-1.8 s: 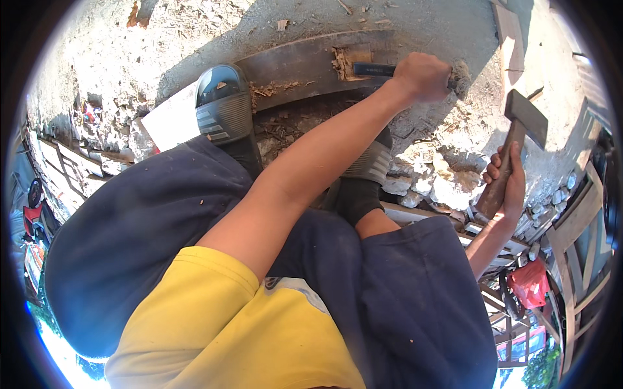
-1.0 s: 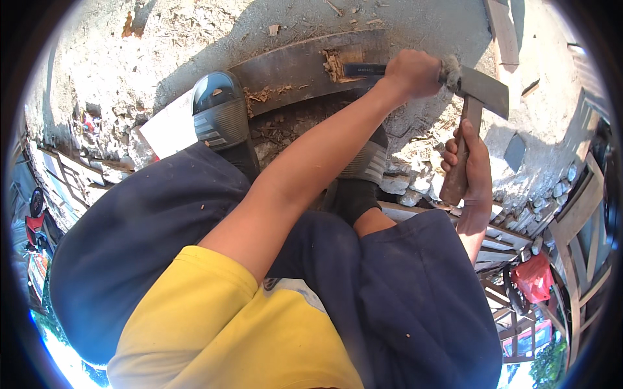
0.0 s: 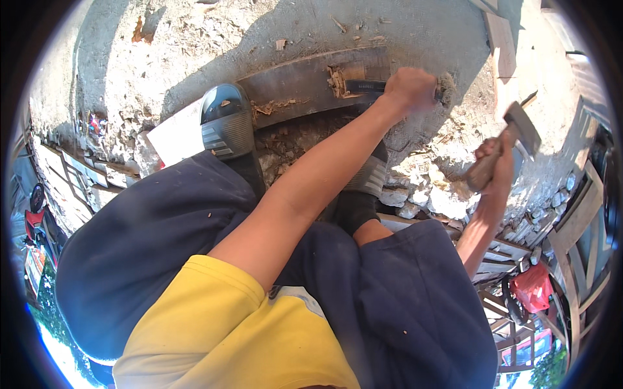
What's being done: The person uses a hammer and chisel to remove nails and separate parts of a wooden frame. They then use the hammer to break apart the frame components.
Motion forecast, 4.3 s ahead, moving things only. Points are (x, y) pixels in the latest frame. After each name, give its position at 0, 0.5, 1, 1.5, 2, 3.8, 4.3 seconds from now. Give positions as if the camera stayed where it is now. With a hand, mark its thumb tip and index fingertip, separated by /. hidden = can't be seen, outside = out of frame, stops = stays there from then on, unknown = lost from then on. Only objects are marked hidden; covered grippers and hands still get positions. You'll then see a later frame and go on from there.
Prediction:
wooden-handled hammer: (506, 142) (513, 138) (497, 151) (463, 137) (415, 145) (409, 143) (406, 135)
chisel with frayed handle end: (396, 88) (390, 86) (388, 88) (387, 88) (368, 53) (354, 48) (359, 39)
left hand: (426, 98)/(424, 93) (423, 96)/(419, 88) (425, 101)/(421, 90) (423, 103)/(419, 92) (405, 59)/(397, 45) (389, 48)/(379, 53) (391, 45)/(382, 48)
right hand: (506, 132)/(492, 140) (513, 132)/(499, 139) (503, 150)/(488, 161) (466, 140)/(450, 155) (406, 144)/(404, 151) (397, 142)/(390, 146) (392, 140)/(391, 144)

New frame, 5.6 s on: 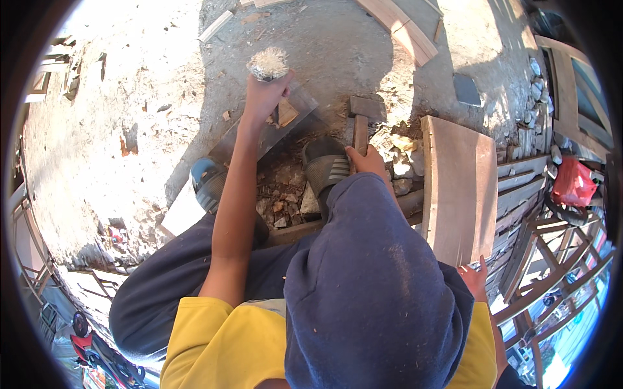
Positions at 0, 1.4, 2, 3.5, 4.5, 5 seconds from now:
wooden-handled hammer: (361, 129) (359, 130) (359, 130) (359, 130) (398, 123) (394, 131)
chisel with frayed handle end: (270, 82) (243, 96) (266, 98) (279, 116) stops
wooden frame with plywood panel: (459, 190) (458, 182) (530, 144) outside outside outside
left hand: (292, 70)/(286, 76) (259, 88)/(249, 98) (279, 98)/(269, 102) outside unknown
right hand: (347, 148)/(364, 150) (424, 184)/(437, 155) (594, 191)/(597, 143) outside (383, 142)/(382, 144) (375, 149)/(370, 154)

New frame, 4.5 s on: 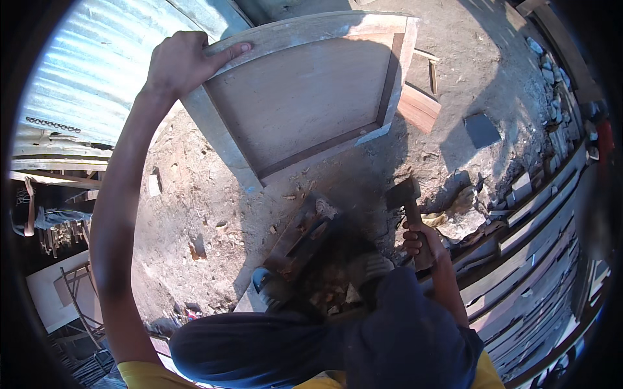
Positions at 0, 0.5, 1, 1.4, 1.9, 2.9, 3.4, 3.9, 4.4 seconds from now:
wooden-handled hammer: (412, 214) (409, 222) (395, 230) (379, 256) (379, 256) (379, 256) (402, 234) (416, 225) (431, 233)
chisel with frayed handle end: (311, 226) (311, 226) (311, 226) (311, 226) (327, 223) (349, 226) (340, 245) stops
wooden frame with plywood panel: (304, 99) (289, 126) (293, 129) (302, 132) (305, 136) (300, 133) (290, 109) (290, 118) (293, 119)
left hand: (246, 55)/(197, 70) (219, 145)/(196, 148) (218, 155)/(202, 142) (223, 161)/(205, 149) (229, 168)/(208, 149) (228, 166)/(209, 150) (227, 135)/(206, 120) (244, 146)/(217, 141) (243, 147)/(221, 137)
right hand: (409, 228)/(409, 229) (407, 232)/(404, 238) (396, 237)/(392, 246) (352, 200)/(360, 190) (327, 212)/(341, 198) (343, 211)/(346, 203) (390, 255)/(403, 247) (406, 248)/(411, 245) (417, 231)/(417, 236)

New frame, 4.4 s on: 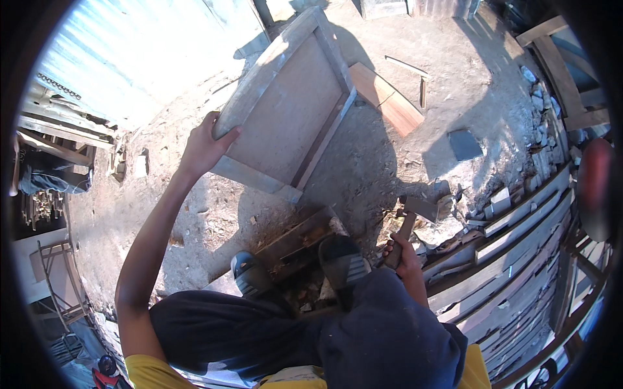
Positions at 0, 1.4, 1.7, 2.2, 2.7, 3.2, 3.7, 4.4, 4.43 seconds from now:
wooden-handled hammer: (408, 226) (299, 141) (344, 197) (403, 236) (390, 233) (468, 207) (582, 150) (389, 207) (390, 207)
wooden frame with plywood panel: (287, 115) (280, 133) (295, 136) (295, 136) (295, 136) (295, 136) (295, 136) (290, 134) (287, 132)
left hand: (239, 129)/(220, 119) (234, 165)/(220, 167) (249, 200)/(243, 190) (260, 228)/(251, 216) (237, 261)/(237, 252) (214, 244)/(215, 241) (267, 199)/(263, 206) (262, 172)/(244, 176) (257, 169)/(239, 172)
right hand: (394, 234)/(394, 239) (292, 170)/(295, 173) (349, 232)/(355, 232) (403, 259)/(414, 255) (395, 248)/(403, 245) (505, 223)/(512, 226) (557, 183)/(556, 194) (386, 227)/(390, 230) (386, 227)/(390, 230)

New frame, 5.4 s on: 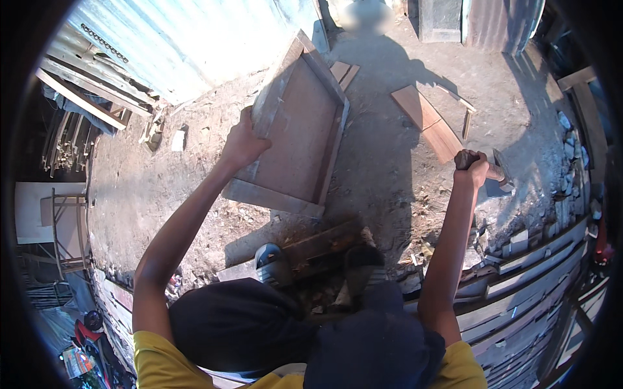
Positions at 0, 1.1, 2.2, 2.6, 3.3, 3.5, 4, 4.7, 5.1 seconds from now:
wooden-handled hammer: (489, 170) (417, 207) (412, 240) stops
chisel with frayed handle end: (343, 249) hidden (348, 247) (349, 238) (335, 176) (290, 164) (322, 114) (389, 69) (424, 78)
wooden frame with plywood panel: (294, 131) (293, 127) (284, 153) (279, 155) (271, 178) (264, 177) (265, 170) (273, 145) (280, 170)
left hand: (265, 145)/(245, 112) (239, 166)/(250, 130) (238, 196)/(253, 174) (237, 191)/(245, 163) (246, 206)/(247, 182) (245, 201)/(243, 180) (238, 197)/(234, 172) (259, 162)/(257, 128) (274, 195)/(275, 166)
right hand: (471, 151)/(468, 156) (413, 233)/(420, 231) (342, 256)/(341, 244) (340, 251)/(340, 240) (341, 193)/(335, 175) (294, 170)/(307, 161) (331, 119)/(338, 107) (426, 51)/(396, 59) (411, 73)/(427, 67)

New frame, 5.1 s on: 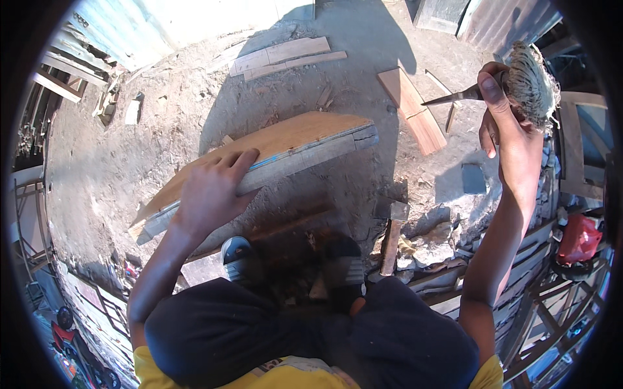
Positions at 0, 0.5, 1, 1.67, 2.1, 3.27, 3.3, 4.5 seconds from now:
wooden-handled hammer: (393, 232) (393, 232) (393, 232) (393, 232) (393, 232) (395, 230) (396, 230) (394, 128)
chisel with frayed handle end: (479, 92) (470, 157) (409, 121) (377, 81) (367, 175) (344, 195) stops
wooden frame with plywood panel: (261, 160) (266, 176) (266, 174) (264, 143) (230, 111) (260, 134) (259, 139) (286, 104)
left hand: (252, 191)/(254, 155) (262, 219)/(266, 181) (257, 212)/(262, 171) (250, 166)/(245, 134) (193, 107)/(169, 82) (145, 130)/(120, 90) (147, 137)/(125, 99) (308, 4)/outside
right hand: (472, 85)/(479, 77) (507, 101)/(500, 115) (422, 67)/(417, 63) (402, 21)/(405, 22) (378, 143)/(379, 150) (382, 252)/(399, 244) (383, 251)/(399, 243) (393, 141)/(398, 148)

